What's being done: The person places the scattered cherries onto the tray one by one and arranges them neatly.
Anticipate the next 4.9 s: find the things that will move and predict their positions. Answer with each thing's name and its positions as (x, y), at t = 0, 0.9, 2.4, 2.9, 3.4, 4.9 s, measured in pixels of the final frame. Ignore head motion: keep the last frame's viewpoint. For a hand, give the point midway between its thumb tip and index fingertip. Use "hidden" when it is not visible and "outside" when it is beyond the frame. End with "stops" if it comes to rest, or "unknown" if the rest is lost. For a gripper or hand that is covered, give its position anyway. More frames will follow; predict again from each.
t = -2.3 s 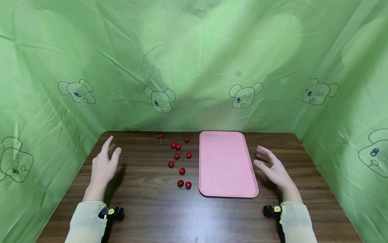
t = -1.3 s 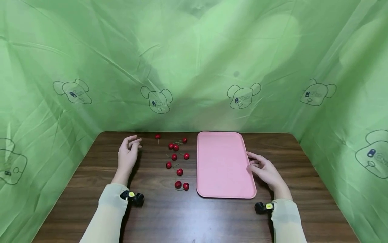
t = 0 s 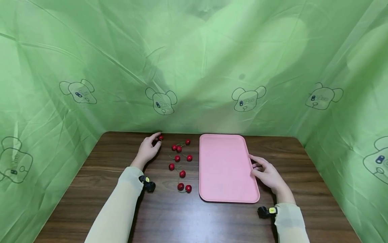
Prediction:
red cherry: (161, 138) (165, 144) (167, 146) (167, 146) (166, 146) (218, 137)
left hand: (158, 137) (162, 142) (165, 146) (166, 147) (165, 146) (219, 139)

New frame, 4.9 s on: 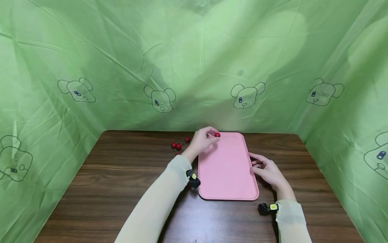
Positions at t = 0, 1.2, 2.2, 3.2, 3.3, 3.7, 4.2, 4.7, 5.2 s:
red cherry: (217, 135) (240, 148) stops
left hand: (218, 136) (242, 149) (238, 145) (184, 136) (180, 137) (168, 148) (164, 160) (169, 163) (170, 165)

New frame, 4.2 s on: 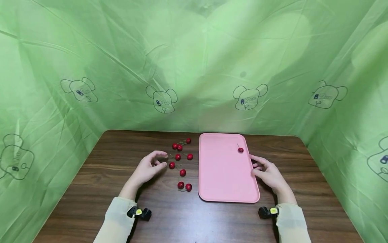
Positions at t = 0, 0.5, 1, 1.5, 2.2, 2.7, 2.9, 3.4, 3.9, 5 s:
left hand: (165, 160) (170, 164) (171, 166) (171, 167) (171, 169) (171, 169) (172, 170) (172, 169) (171, 170) (168, 165)

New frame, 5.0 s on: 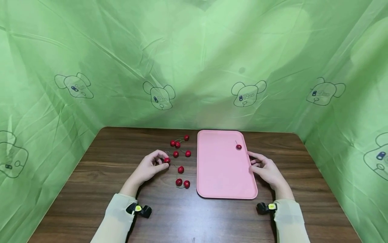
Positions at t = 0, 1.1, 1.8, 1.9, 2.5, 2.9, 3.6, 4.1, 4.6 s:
red cherry: (167, 160) (177, 144) (200, 136) (202, 136) (215, 137) (224, 140) (228, 145) stops
left hand: (166, 163) (176, 146) (200, 138) (202, 137) (216, 138) (224, 142) (229, 146) stops

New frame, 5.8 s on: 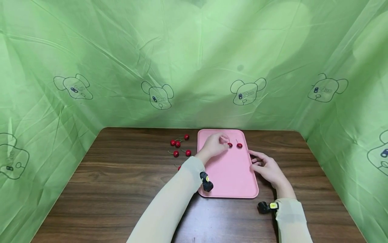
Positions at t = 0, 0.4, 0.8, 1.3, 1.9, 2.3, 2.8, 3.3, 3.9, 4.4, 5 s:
left hand: (228, 142) (220, 133) (208, 130) (184, 135) (170, 149) (172, 152) (174, 154) stops

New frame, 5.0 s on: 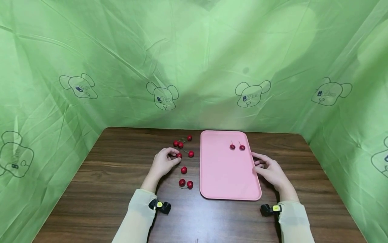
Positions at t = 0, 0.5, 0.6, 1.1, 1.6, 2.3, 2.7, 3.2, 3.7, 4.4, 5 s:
red cherry: (179, 156) (179, 155) (179, 155) (179, 155) (179, 154) (177, 153) (176, 152) (178, 149) (189, 143) (209, 139) (216, 141)
left hand: (178, 157) (178, 157) (178, 157) (178, 157) (178, 156) (177, 155) (176, 153) (177, 151) (189, 145) (209, 139) (217, 142)

